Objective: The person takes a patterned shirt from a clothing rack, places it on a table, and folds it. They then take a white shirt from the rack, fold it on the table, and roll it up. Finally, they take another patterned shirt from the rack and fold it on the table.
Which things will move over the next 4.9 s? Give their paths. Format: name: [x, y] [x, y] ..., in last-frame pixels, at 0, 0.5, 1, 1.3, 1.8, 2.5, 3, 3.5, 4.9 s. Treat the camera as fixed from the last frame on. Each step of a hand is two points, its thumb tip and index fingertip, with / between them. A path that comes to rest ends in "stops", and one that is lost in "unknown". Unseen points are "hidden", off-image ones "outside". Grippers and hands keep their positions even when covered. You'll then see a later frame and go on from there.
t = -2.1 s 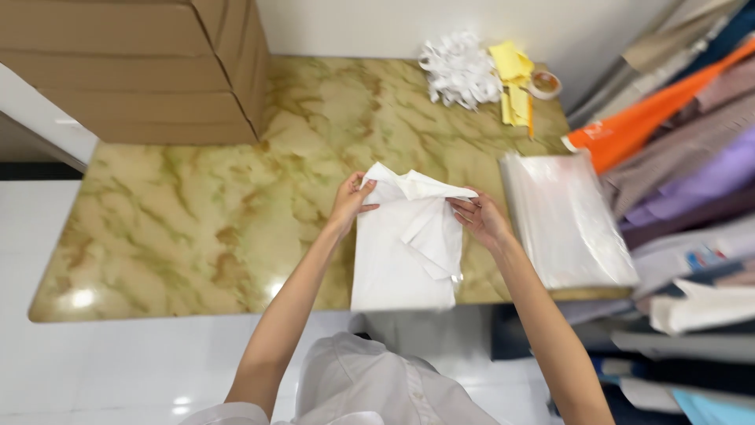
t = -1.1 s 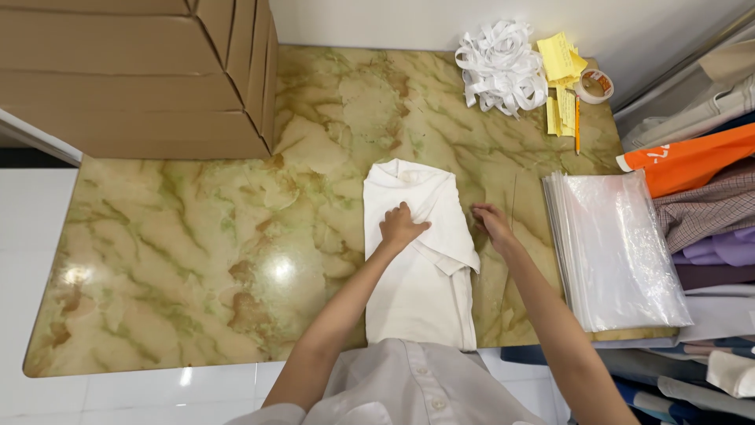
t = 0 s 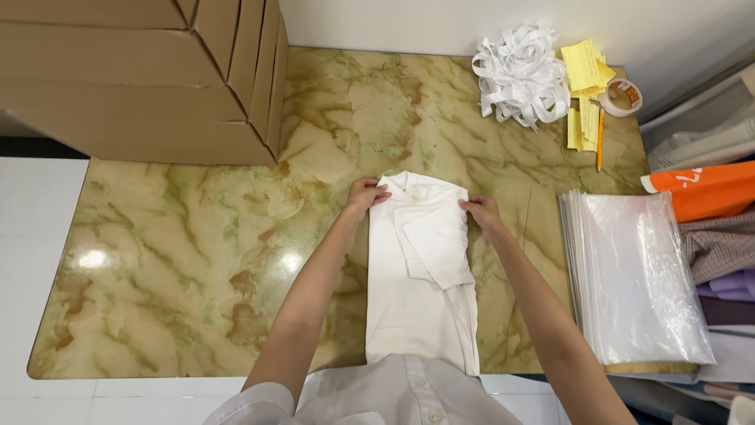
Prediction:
white shirt: [420, 269] [423, 283] [423, 280] [423, 276] [426, 276] [425, 281] [425, 276] [425, 272] [427, 286]
left hand: [387, 186]/[377, 181] [384, 206]/[389, 218] [406, 211]/[403, 205] [416, 229]/[414, 225] [400, 223]/[404, 201] [395, 241]/[396, 234] [384, 233]/[391, 212] [387, 207]/[394, 201] [390, 248]/[401, 232]
right hand: [457, 200]/[463, 199] [482, 222]/[480, 213] [470, 210]/[479, 207] [465, 218]/[477, 211] [464, 230]/[461, 208] [469, 235]/[467, 231] [464, 236]/[462, 217] [466, 222]/[471, 209] [467, 261]/[470, 244]

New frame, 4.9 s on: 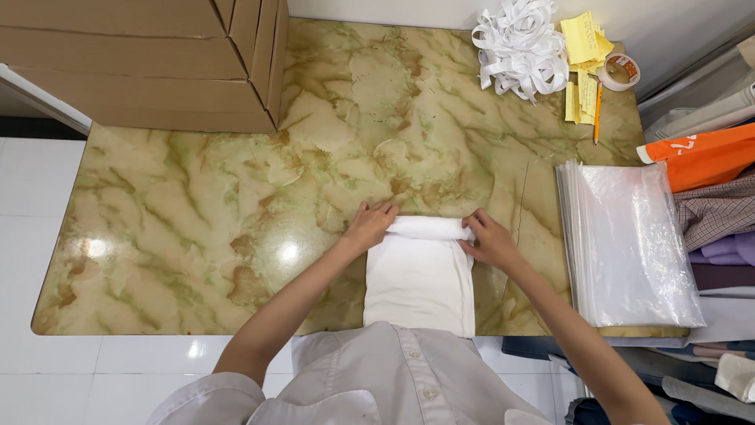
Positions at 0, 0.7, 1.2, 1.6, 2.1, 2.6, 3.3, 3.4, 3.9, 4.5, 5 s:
white shirt: [420, 269] [420, 268] [422, 257] [426, 256] [424, 256] [421, 257] [419, 247] [419, 247] [423, 245] [415, 223] [422, 215]
left hand: [384, 232]/[395, 216] [383, 241]/[387, 222] [381, 209]/[389, 195] [393, 232]/[387, 210] [396, 220]/[392, 202] [390, 229]/[391, 206] [407, 221]/[397, 185] [404, 200]/[396, 189] [396, 222]/[397, 193] [377, 204]/[359, 166] [373, 182]/[345, 157]
right hand: [460, 244]/[464, 227] [458, 250]/[461, 224] [463, 224]/[467, 212] [465, 217]/[469, 215] [459, 228]/[458, 203] [453, 234]/[452, 200] [457, 221]/[456, 202] [458, 221]/[456, 205] [451, 228]/[461, 213] [453, 220]/[458, 205] [451, 221]/[465, 211]

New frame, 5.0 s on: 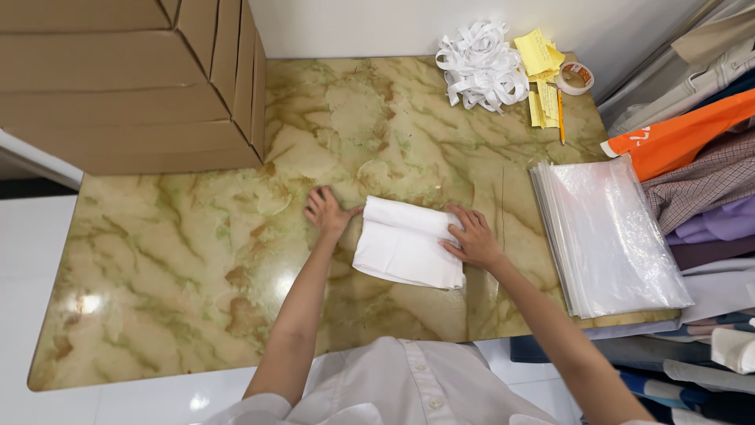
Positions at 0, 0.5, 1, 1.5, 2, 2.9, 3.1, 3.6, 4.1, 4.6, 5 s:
white shirt: [409, 238] [415, 250] [421, 244] [421, 242] [424, 240] [438, 236] [439, 239] [420, 205] [397, 192] [393, 177] [394, 184]
left hand: [360, 211]/[330, 189] [412, 232]/[411, 212] [412, 229]/[414, 226] [389, 236]/[397, 213] [384, 234]/[366, 204] [428, 235]/[433, 216] [427, 236]/[431, 216] [392, 220]/[390, 221] [411, 215]/[400, 221] [426, 192]/[414, 175] [420, 182]/[405, 161]
right hand: [438, 241]/[451, 230] [444, 252]/[449, 252] [441, 262]/[440, 229] [450, 260]/[444, 230] [457, 265]/[452, 238] [457, 250]/[455, 225] [458, 256]/[462, 236] [425, 241]/[448, 216] [393, 244]/[414, 199] [396, 241]/[409, 196] [390, 238]/[413, 201]

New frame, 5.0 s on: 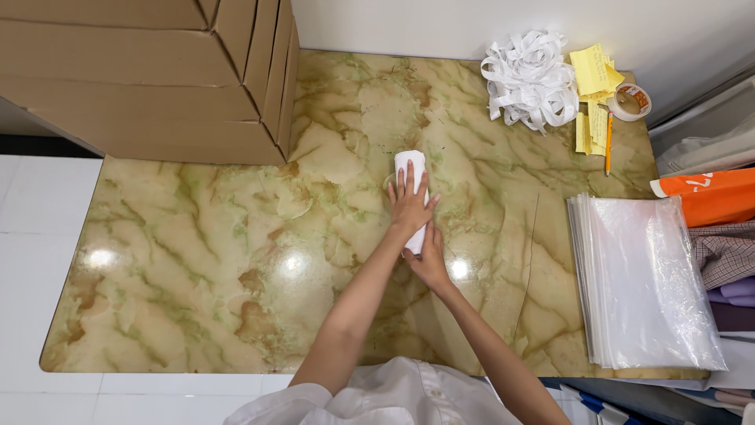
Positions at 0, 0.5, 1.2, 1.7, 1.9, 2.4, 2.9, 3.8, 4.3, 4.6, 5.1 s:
white shirt: [412, 195] [412, 191] [419, 194] [390, 161] [356, 122] [319, 71] [317, 78] [318, 74] [326, 78] stops
left hand: [439, 196]/[426, 172] [446, 211]/[434, 191] [438, 201]/[420, 172] [409, 219]/[411, 194] [366, 176]/[373, 158] [326, 124]/[331, 102] [342, 150]/[334, 129] [330, 116]/[330, 113] [370, 198]/[358, 180] [379, 230]/[375, 212] [446, 263]/[441, 255]
right hand: [401, 251]/[429, 215] [414, 250]/[439, 218] [459, 221]/[449, 209] [448, 208]/[457, 189] [451, 199]/[457, 180] [458, 188]/[461, 173] [468, 194]/[467, 184] [467, 213]/[464, 202] [471, 204]/[468, 194] [479, 229]/[477, 218] [615, 374]/[612, 359]

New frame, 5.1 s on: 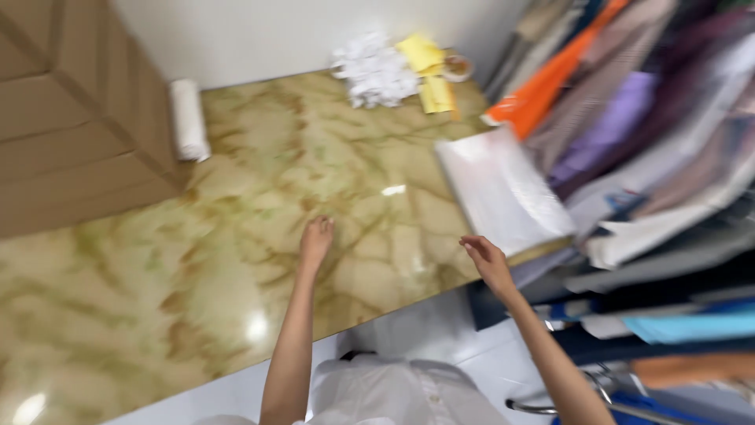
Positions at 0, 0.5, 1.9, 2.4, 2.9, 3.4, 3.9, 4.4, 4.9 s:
left hand: [331, 219]/[329, 217] [571, 286]/[575, 288] outside outside outside outside outside outside outside
right hand: [466, 246]/[462, 237] [727, 398]/[734, 390] outside outside outside outside outside outside outside

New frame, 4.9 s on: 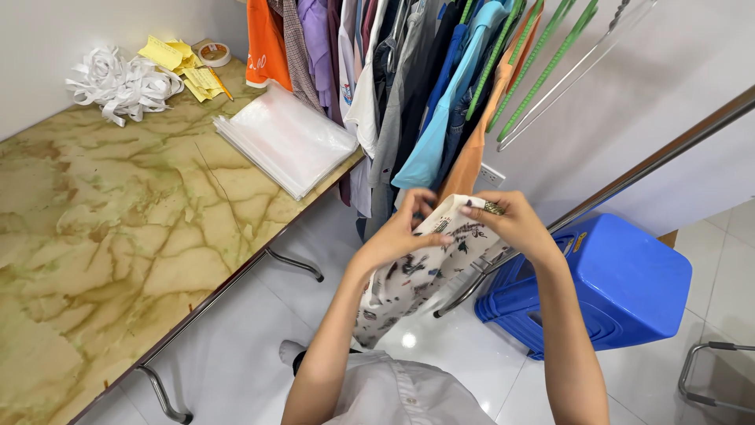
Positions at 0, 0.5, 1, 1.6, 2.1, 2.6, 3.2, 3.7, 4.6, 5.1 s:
white patterned t-shirt: [425, 262] [445, 246] [434, 240] [406, 249] [417, 235] [415, 249] [410, 257] [446, 244] [295, 257] [160, 280]
left hand: [451, 243]/[435, 201] [384, 234]/[371, 230] [371, 187]/[357, 201] [353, 183]/[339, 199] [429, 187]/[426, 200] [421, 191]/[427, 208] [421, 192]/[435, 205] [417, 219]/[394, 176] [233, 269]/[237, 255] [86, 273]/[98, 267]
right hand: [459, 210]/[457, 211] [498, 198]/[498, 195] [508, 208]/[511, 205] [494, 219]/[484, 219] [428, 188]/[416, 188] [411, 215]/[409, 197] [413, 215]/[412, 196] [456, 222]/[432, 192] [322, 206]/[318, 199] [163, 196]/[157, 194]

